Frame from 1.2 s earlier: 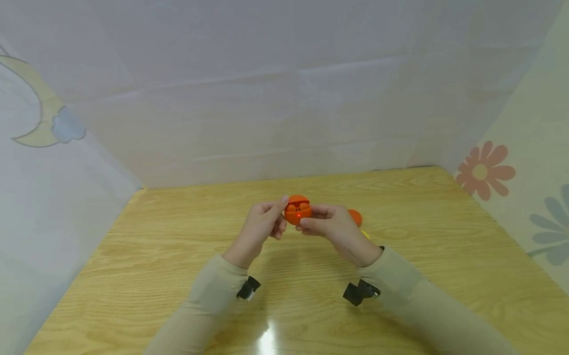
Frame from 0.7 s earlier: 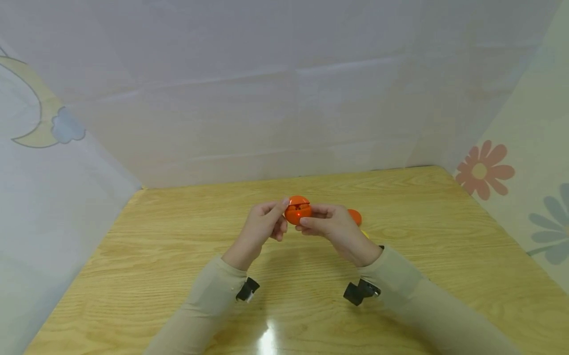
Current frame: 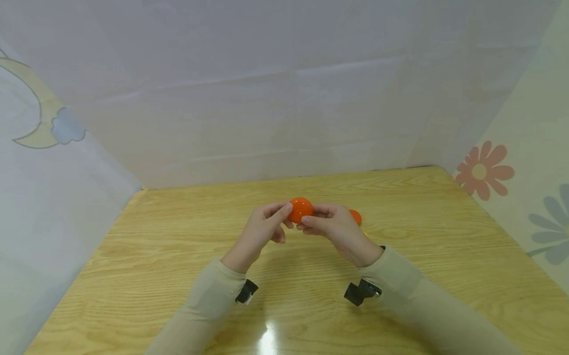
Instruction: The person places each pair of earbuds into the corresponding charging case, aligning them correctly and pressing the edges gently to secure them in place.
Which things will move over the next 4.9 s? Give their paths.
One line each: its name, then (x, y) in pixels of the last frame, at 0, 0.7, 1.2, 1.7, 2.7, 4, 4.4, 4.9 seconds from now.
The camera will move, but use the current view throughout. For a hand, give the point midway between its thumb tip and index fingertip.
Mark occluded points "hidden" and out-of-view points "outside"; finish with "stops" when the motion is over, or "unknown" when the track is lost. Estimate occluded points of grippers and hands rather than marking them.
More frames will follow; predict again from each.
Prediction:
round orange earbud charging case: (300, 210) (307, 204) (317, 203) (326, 201) (341, 200) (347, 192) stops
left hand: (300, 207) (311, 205) (318, 203) (326, 201) (342, 199) (347, 193) stops
right hand: (306, 215) (322, 200) (333, 199) (340, 197) (356, 195) (361, 189) stops

